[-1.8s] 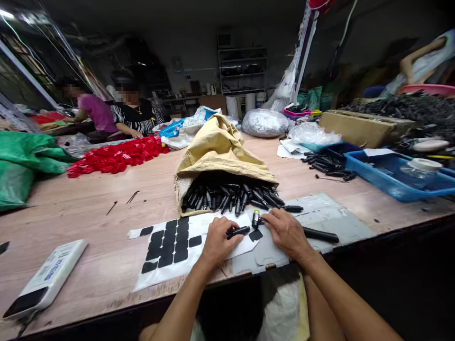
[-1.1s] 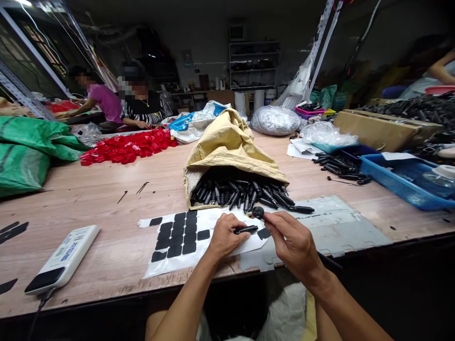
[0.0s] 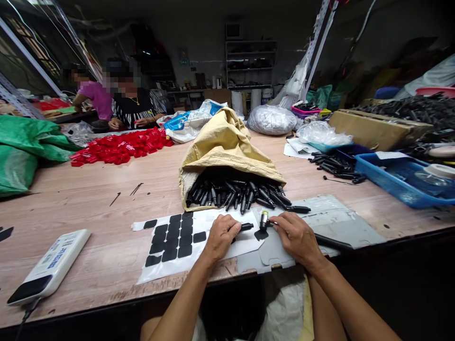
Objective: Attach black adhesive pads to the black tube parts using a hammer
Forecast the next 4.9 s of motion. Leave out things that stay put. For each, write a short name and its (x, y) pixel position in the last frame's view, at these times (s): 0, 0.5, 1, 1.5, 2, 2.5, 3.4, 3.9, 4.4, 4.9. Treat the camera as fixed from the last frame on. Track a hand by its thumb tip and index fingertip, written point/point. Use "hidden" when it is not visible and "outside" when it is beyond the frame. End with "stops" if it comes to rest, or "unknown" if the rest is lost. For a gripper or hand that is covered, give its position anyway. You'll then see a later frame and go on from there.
small hammer with black handle: (304, 234) (303, 233) (304, 234) (304, 234) (305, 234) (293, 246) (304, 234) stops
black tube part: (240, 228) (244, 237) hidden hidden hidden hidden hidden hidden hidden hidden
black tube part: hidden hidden hidden (227, 199) (242, 236) (241, 236) (237, 232) (238, 234) hidden hidden
left hand: (240, 224)/(239, 237) (244, 238)/(245, 244) unknown
right hand: (278, 225)/(269, 220) (275, 226)/(270, 220) (275, 227)/(270, 220) (276, 226)/(270, 220) (277, 225)/(270, 220) (265, 234)/(255, 223) (276, 223)/(268, 218) stops

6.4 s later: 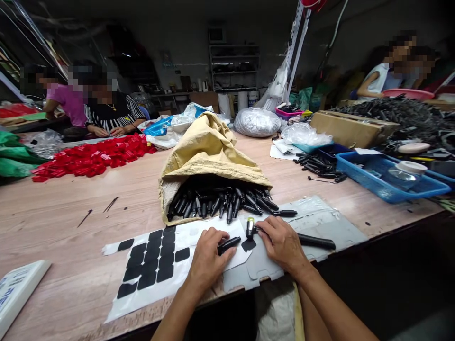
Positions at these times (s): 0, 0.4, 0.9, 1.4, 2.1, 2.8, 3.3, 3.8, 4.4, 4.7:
small hammer with black handle: (290, 237) (291, 239) (271, 258) (284, 251) (289, 235) stops
black tube part: (228, 244) (227, 247) (226, 246) (226, 247) (228, 257) hidden hidden hidden hidden hidden
black tube part: hidden hidden hidden hidden hidden hidden hidden hidden (225, 229) (232, 241)
left hand: (232, 249)/(231, 240) (229, 249)/(228, 241) (230, 249)/(228, 246) (229, 251)/(228, 246) (225, 255)/(232, 264) outside (182, 179)/(181, 175) (192, 194)/(188, 193) (232, 236)/(229, 230) (232, 245)/(234, 240)
right hand: (262, 231)/(255, 226) (264, 228)/(255, 222) (243, 244)/(231, 237) (253, 237)/(245, 231) (262, 230)/(256, 226) stops

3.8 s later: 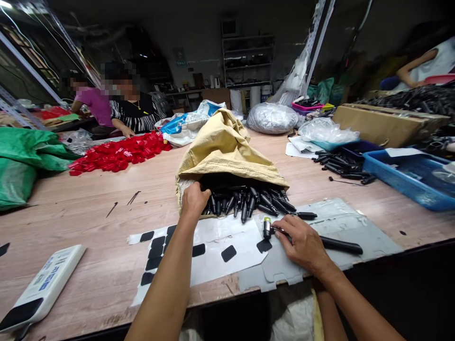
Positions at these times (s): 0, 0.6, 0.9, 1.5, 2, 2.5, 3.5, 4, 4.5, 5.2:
small hammer with black handle: (311, 240) (313, 239) (312, 239) (303, 255) (308, 258) (315, 245) stops
black tube part: hidden (242, 228) (248, 240) (248, 241) (247, 240) (245, 236) (256, 336) hidden hidden hidden
left hand: (208, 191)/(205, 189) (249, 235)/(246, 228) (248, 244)/(251, 239) (249, 246)/(252, 241) (248, 245)/(252, 240) (243, 228)/(244, 246) (258, 337)/outside (269, 311)/(269, 315) (232, 189)/(238, 184) (240, 243)/(244, 236)
right hand: (280, 231)/(273, 225) (280, 231)/(273, 225) (280, 232)/(274, 225) (270, 240)/(259, 230) (274, 241)/(262, 231) (285, 233)/(275, 228) stops

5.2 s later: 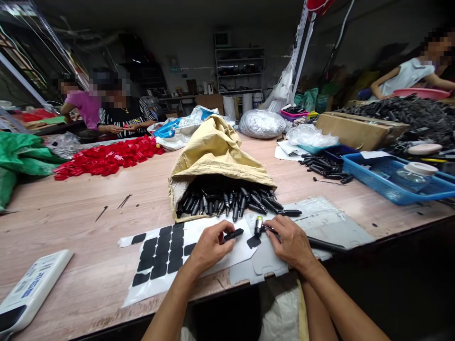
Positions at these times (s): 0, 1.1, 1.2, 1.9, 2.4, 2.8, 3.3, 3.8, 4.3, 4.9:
small hammer with black handle: (298, 239) (286, 250) (283, 250) (288, 254) (294, 231) stops
black tube part: (232, 235) (233, 242) (234, 242) (232, 242) (232, 236) (232, 238) (247, 289) hidden hidden hidden
black tube part: hidden hidden hidden hidden hidden hidden hidden hidden (234, 204) (239, 239)
left hand: (230, 240)/(234, 234) (236, 247)/(236, 241) (235, 247)/(235, 240) (235, 247)/(234, 242) (231, 232)/(228, 247) (230, 230)/(228, 248) (244, 281)/(240, 299) (220, 338)/(221, 333) (228, 218)/(240, 215) (243, 244)/(241, 239)
right hand: (270, 231)/(264, 225) (258, 234)/(249, 228) (255, 234)/(245, 228) (256, 236)/(247, 231) (268, 227)/(261, 224) stops

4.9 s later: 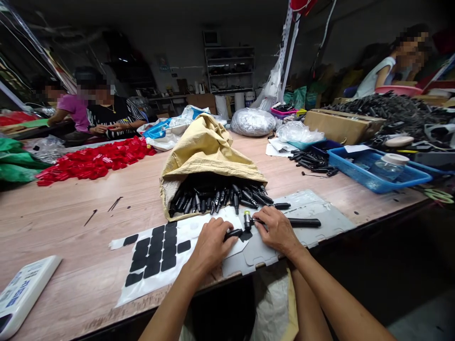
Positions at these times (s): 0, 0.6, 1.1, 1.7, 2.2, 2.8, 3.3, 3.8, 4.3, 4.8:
small hammer with black handle: (282, 223) (283, 227) (266, 242) (281, 234) (283, 225) stops
black tube part: (232, 234) (224, 237) (224, 236) (224, 236) (220, 236) (225, 242) hidden hidden hidden hidden
left hand: (235, 238)/(234, 234) (227, 240)/(227, 236) (226, 239)/(229, 237) (225, 240)/(227, 234) (218, 242)/(221, 234) (229, 248)/(229, 243) (212, 337)/(216, 325) (201, 193)/(200, 187) (197, 195)/(198, 188) (189, 206)/(189, 193)
right hand: (258, 222)/(254, 219) (256, 221)/(248, 216) (242, 234)/(229, 226) (252, 224)/(244, 219) (258, 221)/(252, 218) stops

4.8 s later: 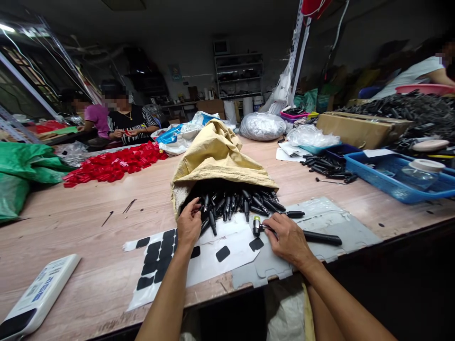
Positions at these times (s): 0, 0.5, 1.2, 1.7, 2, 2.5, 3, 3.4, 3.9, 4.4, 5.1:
small hammer with black handle: (296, 234) (296, 235) (296, 234) (296, 235) (292, 247) (292, 261) (305, 242) (300, 235) stops
left hand: (199, 210)/(199, 197) (199, 212)/(194, 200) (235, 244)/(238, 242) (238, 250)/(240, 243) (238, 252)/(239, 246) (237, 252)/(241, 248) (236, 252)/(240, 247) (234, 240)/(236, 250) (232, 237)/(233, 253) stops
right hand: (268, 229)/(264, 226) (268, 229)/(263, 226) (269, 229)/(264, 225) (268, 227)/(263, 224) (262, 234)/(254, 226) (256, 245)/(247, 238) (271, 228)/(263, 223) (272, 229)/(266, 225) stops

